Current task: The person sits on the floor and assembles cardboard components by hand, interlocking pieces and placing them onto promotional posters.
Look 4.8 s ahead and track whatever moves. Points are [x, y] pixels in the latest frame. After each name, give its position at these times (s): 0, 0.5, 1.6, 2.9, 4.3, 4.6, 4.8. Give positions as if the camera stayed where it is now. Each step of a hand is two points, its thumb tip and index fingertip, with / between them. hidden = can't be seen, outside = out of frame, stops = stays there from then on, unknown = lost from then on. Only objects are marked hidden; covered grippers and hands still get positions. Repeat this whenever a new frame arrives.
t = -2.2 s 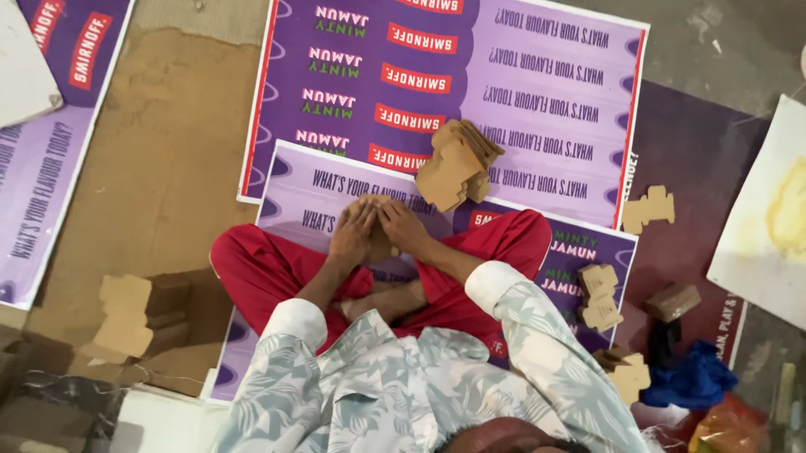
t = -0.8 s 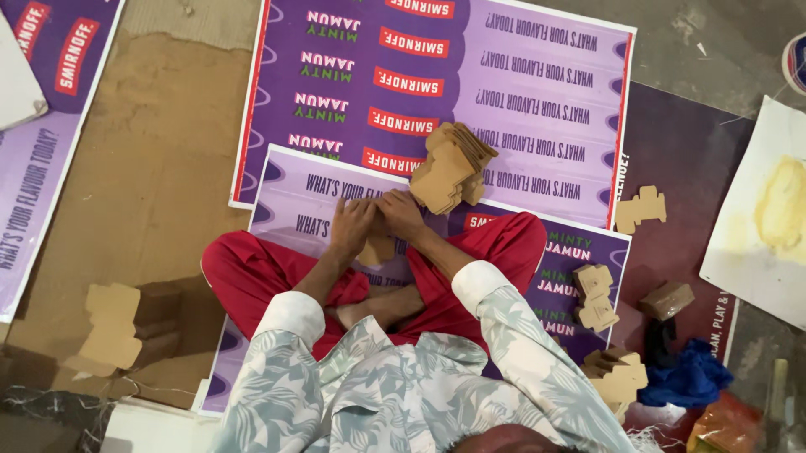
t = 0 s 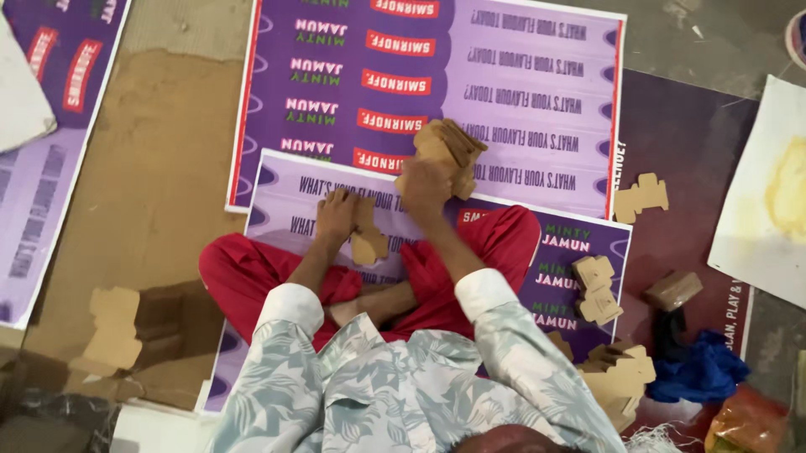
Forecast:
flat brown cardboard cutout: [427, 161] [370, 237] [369, 236] hidden hidden hidden hidden
flat brown cardboard cutout: hidden hidden [427, 170] [432, 174] [375, 231] hidden hidden
flat brown cardboard cutout: hidden hidden hidden hidden [427, 175] [377, 233] [376, 233]
left hand: [362, 227]/[360, 191] [360, 217]/[367, 196] [361, 213]/[365, 181] [363, 223]/[364, 195] [367, 249]/[362, 191] [366, 210]/[365, 178] [367, 224]/[365, 189]
right hand: [401, 170]/[397, 147] [359, 206]/[354, 194] [366, 209]/[356, 185] [441, 145]/[453, 131] [420, 161]/[420, 144] [365, 199]/[356, 176] [366, 197]/[357, 181]

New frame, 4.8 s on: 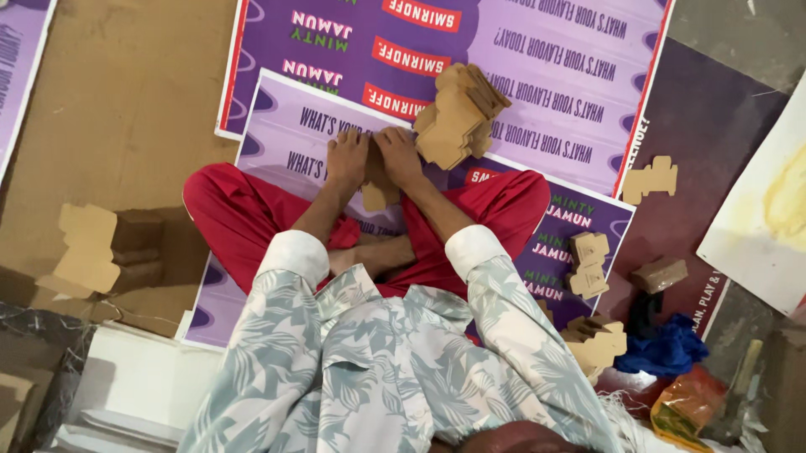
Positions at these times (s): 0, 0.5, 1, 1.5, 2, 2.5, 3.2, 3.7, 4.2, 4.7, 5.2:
bundle of brown cardboard cutouts: hidden hidden [443, 124] [450, 121] [419, 132] [365, 165] [358, 166] [366, 161] [364, 156] [370, 153] [365, 149]
left hand: [366, 169]/[368, 131] [366, 175]/[371, 143] [350, 160]/[336, 136] [438, 158]/[424, 139] [413, 148]/[400, 133] [389, 172]/[345, 128] [329, 148]/[332, 143] [352, 166]/[329, 132] [337, 154]/[331, 134] [351, 132]/[338, 134] [369, 140]/[366, 151]
right hand: [372, 141]/[363, 120] [372, 165]/[367, 143] [464, 79]/[485, 59] [477, 85]/[492, 77] [428, 124]/[441, 111] [379, 180]/[380, 158] [365, 169]/[375, 143] [369, 155]/[374, 128] [376, 150]/[382, 125] [378, 145]/[394, 155] [367, 159]/[374, 147]

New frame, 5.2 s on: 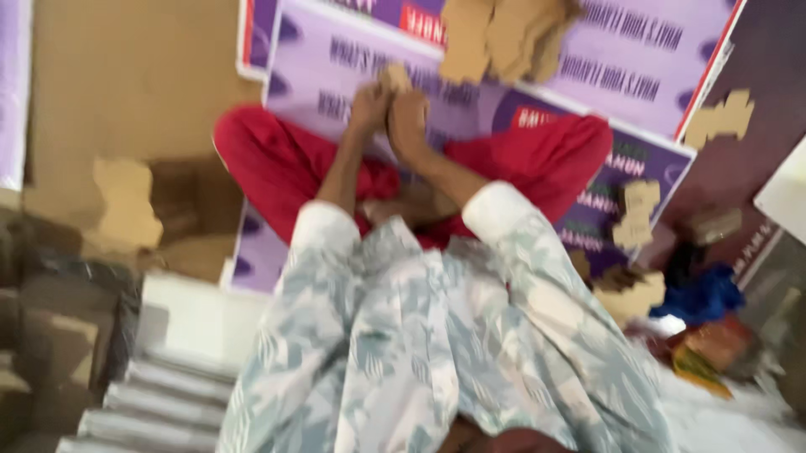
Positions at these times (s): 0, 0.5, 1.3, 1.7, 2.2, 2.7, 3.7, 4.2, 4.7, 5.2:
bundle of brown cardboard cutouts: [397, 86] [398, 101] [392, 98] [414, 93] [373, 83] [287, 38] [289, 47] stops
bundle of brown cardboard cutouts: hidden hidden hidden hidden hidden [487, 34] [467, 48] [434, 49] [410, 100] [400, 98]
left hand: [402, 75]/[397, 87] [400, 85]/[395, 93] [384, 79]/[380, 81] [365, 66]/[333, 52] [341, 55]/[346, 57] [280, 44]/[234, 28] [477, 131]/[476, 75] [451, 94]/[442, 70] [396, 96]/[407, 70] [374, 105]/[365, 79]

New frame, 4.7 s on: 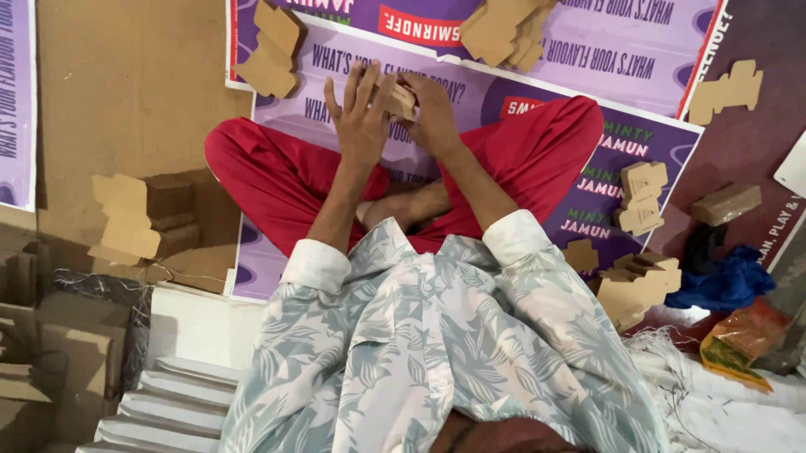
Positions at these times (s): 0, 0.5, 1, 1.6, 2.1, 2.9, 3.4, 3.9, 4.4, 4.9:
bundle of brown cardboard cutouts: [398, 99] [388, 99] [394, 93] [382, 90] [388, 103] [379, 93] [381, 101] [376, 89] [378, 99] [291, 55]
left hand: [385, 97]/[391, 70] [364, 108]/[353, 83] [368, 97]/[351, 64] [354, 84]/[361, 91] [404, 60]/[391, 64] [379, 92]/[359, 73] [383, 94]/[376, 102] [382, 77]/[376, 82] [334, 79]/[350, 95] [267, 44]/[259, 47]
right hand: [393, 113]/[402, 75] [402, 95]/[416, 73] [402, 88]/[404, 61] [409, 78]/[412, 87] [395, 88]/[415, 95] [385, 117]/[393, 105] [434, 24]/[442, 25] [377, 70]/[386, 48] [392, 85]/[394, 69] [393, 91]/[400, 66]

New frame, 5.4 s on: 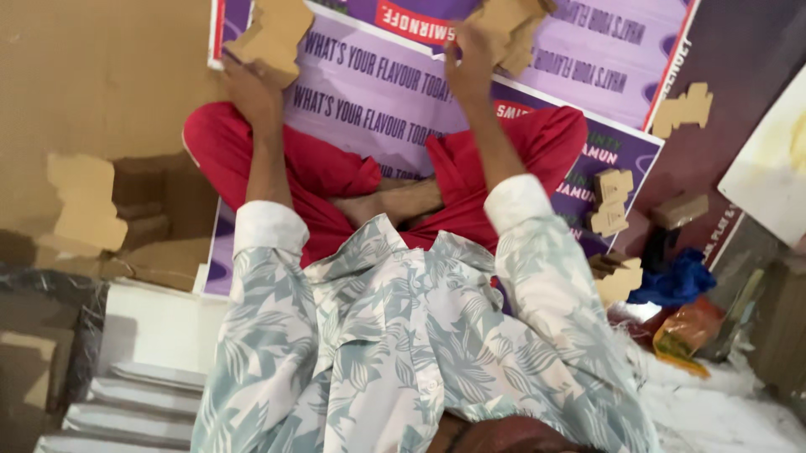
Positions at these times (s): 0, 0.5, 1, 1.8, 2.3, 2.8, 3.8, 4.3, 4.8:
bundle of brown cardboard cutouts: hidden [485, 35] [474, 38] [411, 87] [374, 90] [379, 91] [381, 103] [380, 112] [377, 113]
left hand: [255, 47]/[217, 31] [251, 39]/[207, 22] [303, 60]/[283, 27] [393, 84]/[394, 57] [354, 106]/[337, 68] [354, 92]/[346, 74] [396, 83]/[392, 83] [380, 98]/[370, 106] [375, 100]/[365, 105]
right hand: [444, 33]/[453, 5] [503, 2]/outside [501, 6]/outside [414, 91]/[432, 65] [384, 104]/[391, 52] [394, 94]/[399, 73] [388, 115]/[394, 107] [511, 29]/[523, 20] unknown

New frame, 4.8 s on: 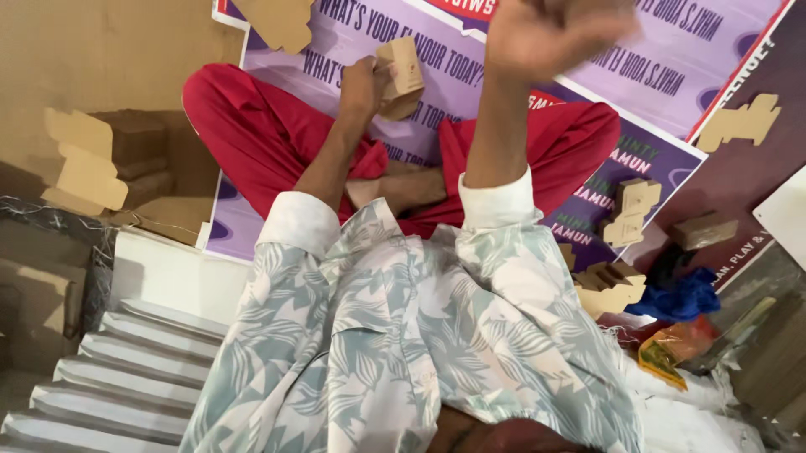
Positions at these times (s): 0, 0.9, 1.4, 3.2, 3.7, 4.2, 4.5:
bundle of brown cardboard cutouts: [398, 78] [398, 60] [392, 41] outside outside stops
bundle of brown cardboard cutouts: [545, 24] [545, 24] [545, 24] [545, 24] [545, 24] [530, 21] [522, 20]
left hand: [396, 64]/[386, 67] [364, 38]/[356, 26] [339, 27]/[351, 29] outside [392, 41]/[364, 4] [467, 99]/[460, 68] [455, 100]/[456, 70]

